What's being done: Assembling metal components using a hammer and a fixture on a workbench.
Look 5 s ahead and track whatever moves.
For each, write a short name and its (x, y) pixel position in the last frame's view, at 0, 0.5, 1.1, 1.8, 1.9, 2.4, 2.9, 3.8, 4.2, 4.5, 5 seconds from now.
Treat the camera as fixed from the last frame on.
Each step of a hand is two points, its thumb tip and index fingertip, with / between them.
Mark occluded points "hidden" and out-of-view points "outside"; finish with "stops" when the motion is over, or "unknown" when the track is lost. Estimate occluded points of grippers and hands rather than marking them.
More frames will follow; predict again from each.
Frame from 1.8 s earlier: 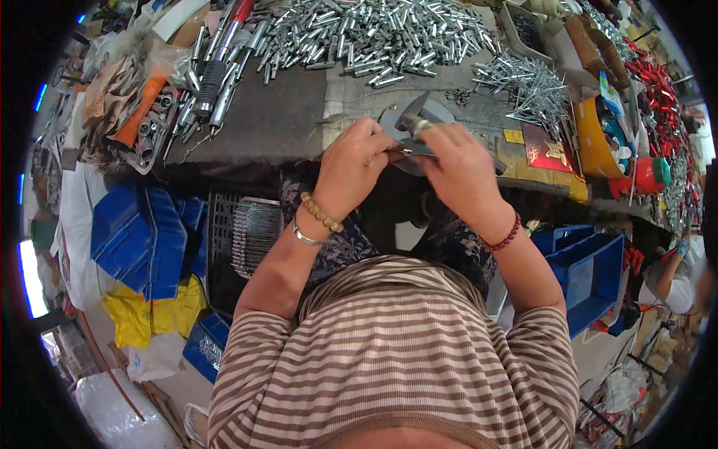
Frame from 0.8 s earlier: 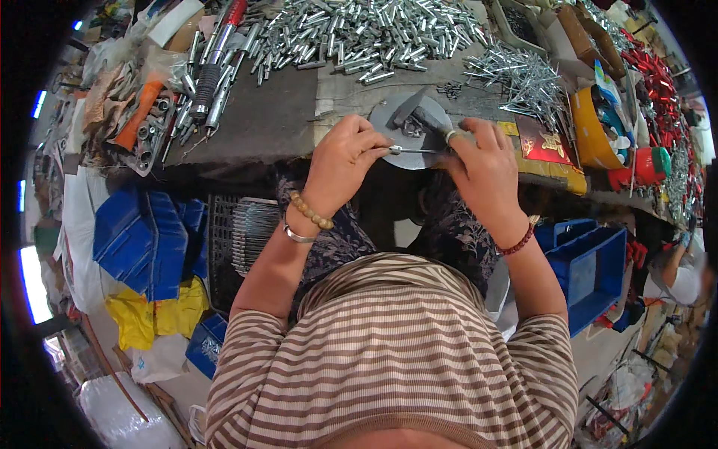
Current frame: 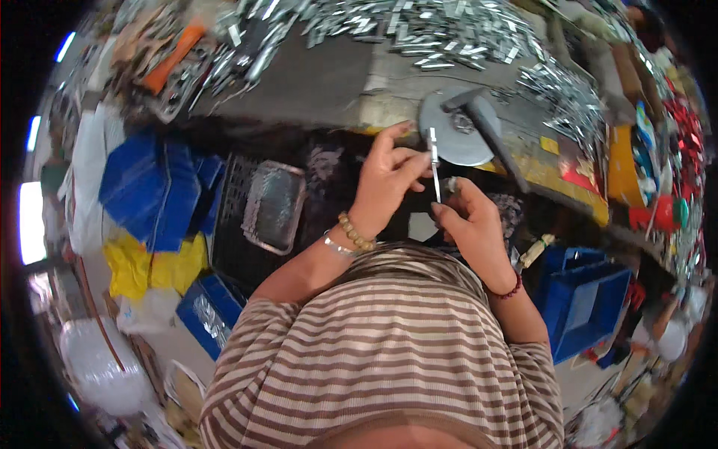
metal socket with attached rod: (434, 164) (301, 201) (266, 236) (270, 236) (269, 239) hidden hidden hidden hidden hidden hidden
silver metal socket: hidden hidden hidden hidden hidden hidden (372, 41) (434, 116) (440, 132) (437, 136) (440, 138)
thin metal rod: hidden hidden hidden hidden hidden hidden hidden hidden (552, 126) (526, 128) (466, 146)
left hand: (425, 156)/(413, 129) (290, 193)/(281, 184) (258, 230)/(256, 229) (262, 235)/(252, 225) (259, 237)/(251, 229) (216, 194)/(223, 190) (367, 48)/(367, 40) (432, 119)/(425, 111) (434, 137)/(432, 127) stops
right hand: (432, 209)/(439, 204) (413, 211)/(409, 191) (406, 213)/(401, 204) (408, 217)/(403, 206) (407, 218)/(401, 207) (393, 222)/(395, 209) (413, 220)/(417, 205) (560, 142)/(562, 124) (559, 146)/(556, 121) (515, 144)/(525, 124) (485, 158)/(485, 153)

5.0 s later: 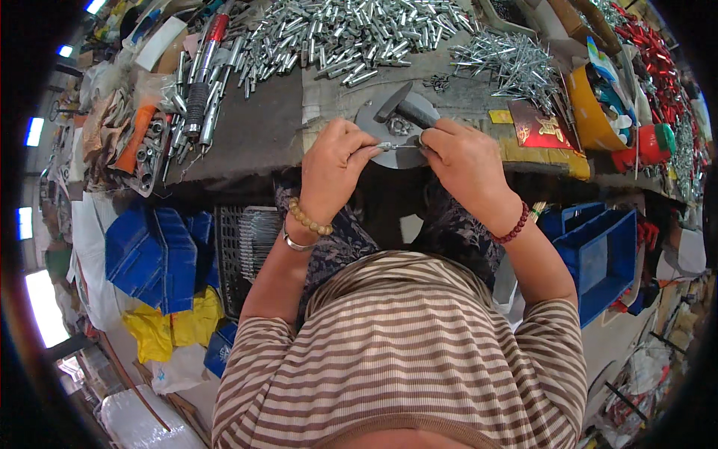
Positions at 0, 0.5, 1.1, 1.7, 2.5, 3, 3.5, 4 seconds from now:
dark metal hammer: (415, 113) (415, 113) (415, 113) (415, 113) (415, 113) (415, 113) (415, 113) (442, 125)
thin metal rod: (407, 146) (407, 148) (413, 151) (415, 151) (398, 148) (400, 146) (398, 146) (419, 155)
right hand: (430, 151)/(429, 146) (428, 151)/(429, 148) (438, 131)/(441, 123) (453, 93)/(458, 84) (403, 143)/(406, 130) (405, 146)/(403, 131) (407, 145)/(406, 130) (460, 160)/(458, 144)

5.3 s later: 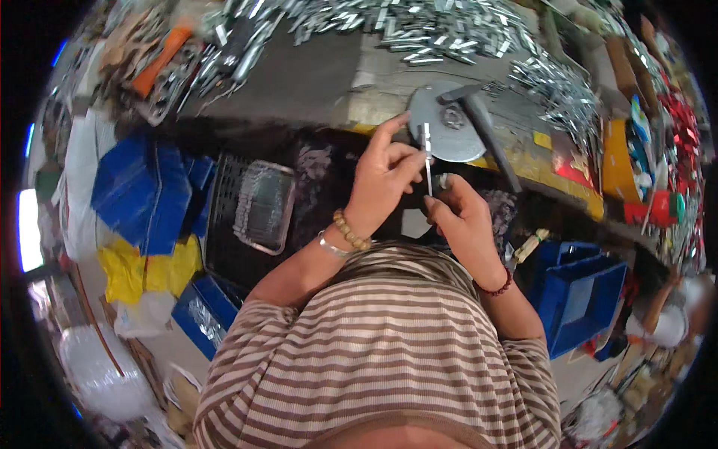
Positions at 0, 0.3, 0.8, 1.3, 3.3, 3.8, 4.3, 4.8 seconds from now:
silver metal socket: (426, 138) (382, 135) (269, 208) (254, 193) hidden hidden hidden hidden
thin metal rod: (430, 177) (393, 188) (289, 216) hidden hidden hidden hidden hidden
silver metal socket: hidden hidden hidden hidden (422, 67) (424, 103) (431, 124) (429, 139)
thin metal rod: hidden hidden hidden hidden hidden (551, 118) (470, 138) (452, 149)
left hand: (423, 154)/(408, 118) (387, 157)/(364, 125) (270, 205)/(259, 203) (258, 190)/(246, 190) (416, 71)/(418, 60) (423, 103)/(420, 94) (423, 129)/(423, 119) (423, 144)/(419, 135)
right hand: (428, 202)/(433, 197) (443, 187)/(444, 172) (467, 147)/(478, 147) (468, 152)/(476, 157) (553, 130)/(555, 125) (545, 126)/(555, 113) (484, 153)/(485, 148) (469, 161)/(472, 158)

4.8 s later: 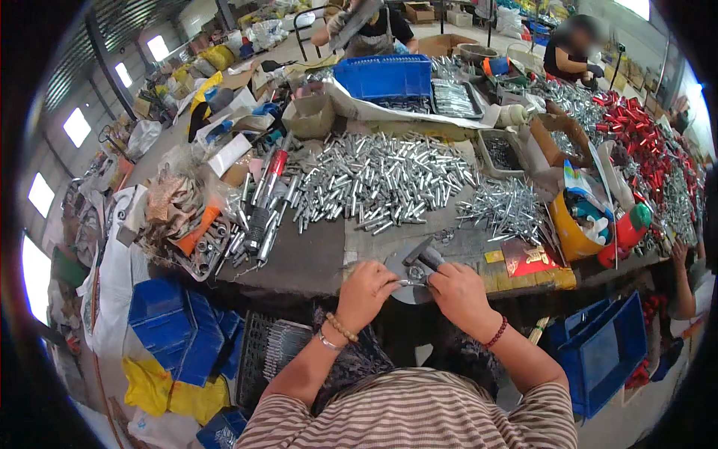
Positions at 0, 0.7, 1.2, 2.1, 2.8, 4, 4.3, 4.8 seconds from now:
empty metal tray: (355, 22) hidden hidden (386, 98) (293, 152) stops
left hand: (397, 287)/(393, 281) (396, 283)/(395, 276) (393, 282)/(394, 278) (404, 289)/(406, 282) (398, 285)/(397, 279) (393, 282)/(392, 272) (392, 287)/(391, 269) (376, 286)/(375, 267)
right hand: (434, 288)/(435, 286) (433, 283)/(433, 278) (428, 262)/(433, 251) (416, 110)/(421, 106) (303, 180)/(303, 160) (423, 154)/(434, 129) (433, 142)/(443, 121) (423, 140)/(428, 121)

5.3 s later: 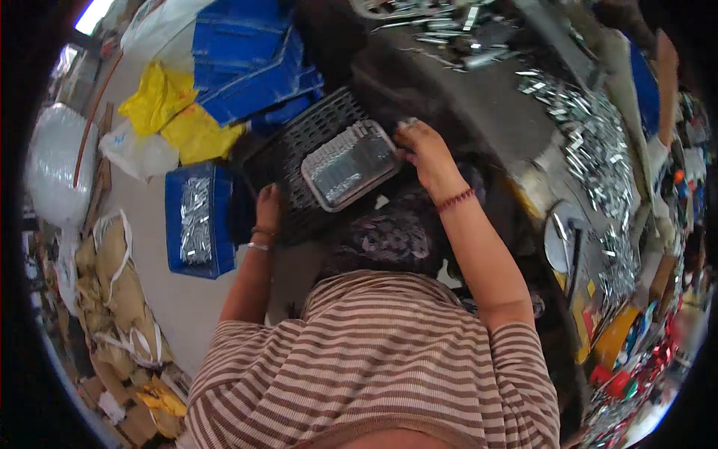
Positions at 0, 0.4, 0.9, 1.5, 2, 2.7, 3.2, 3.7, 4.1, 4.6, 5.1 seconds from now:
metal tray of assembled parts: (351, 165) (368, 167) (359, 172) (324, 174) (377, 149) (600, 148) (652, 115) (644, 107) (640, 92) (670, 95) hidden
left hand: (272, 186)/(277, 186) (303, 171)/(321, 168) (301, 172)/(317, 162) (277, 178)/(279, 176) (257, 94)/(299, 96) (543, 25)/(560, 59) (627, 19)/(636, 40) (630, 34)/(628, 40) (606, 10)/(611, 16) outside/(620, 11) (532, 12)/outside
right hand: (399, 125)/(396, 122) (412, 137)/(416, 140) (403, 144)/(399, 144) (381, 138)/(374, 139) (479, 129)/(468, 134) (656, 195)/(652, 198) (688, 162)/(685, 162) (664, 157)/(672, 145) (669, 155)/(673, 138) (684, 126)/(684, 120) (670, 225)/(667, 215)

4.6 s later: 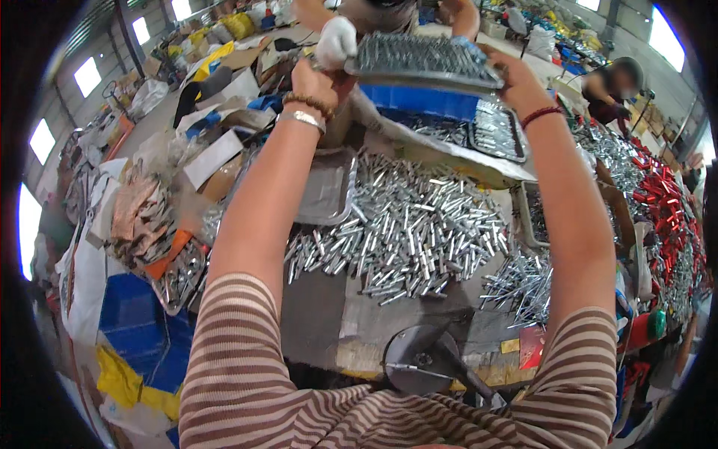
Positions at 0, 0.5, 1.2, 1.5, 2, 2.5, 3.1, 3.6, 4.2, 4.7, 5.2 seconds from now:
empty metal tray: (324, 186) (294, 186) (299, 183) (261, 327) (263, 385) (276, 377) (269, 380) (274, 378) (280, 383) (281, 388) (274, 389)
left hand: (289, 66)/(315, 62) (249, 185)/(236, 177) (274, 219)/(281, 225) (202, 337)/(213, 332) (233, 388)/(231, 387) (249, 381)/(242, 372) (295, 393)/(292, 382) (269, 365)/(267, 365) (278, 361)/(282, 375) (273, 362)/(283, 377) (268, 369)/(274, 372)
right hand: (462, 66)/(458, 60) (533, 176)/(523, 174) (468, 340)/(452, 329) (424, 397)/(410, 391) (402, 401)/(392, 395) (413, 399)/(404, 391) (409, 400)/(400, 395) (372, 409)/(367, 401) (319, 404)/(309, 397) (310, 408)/(302, 402) (306, 410)/(301, 404)

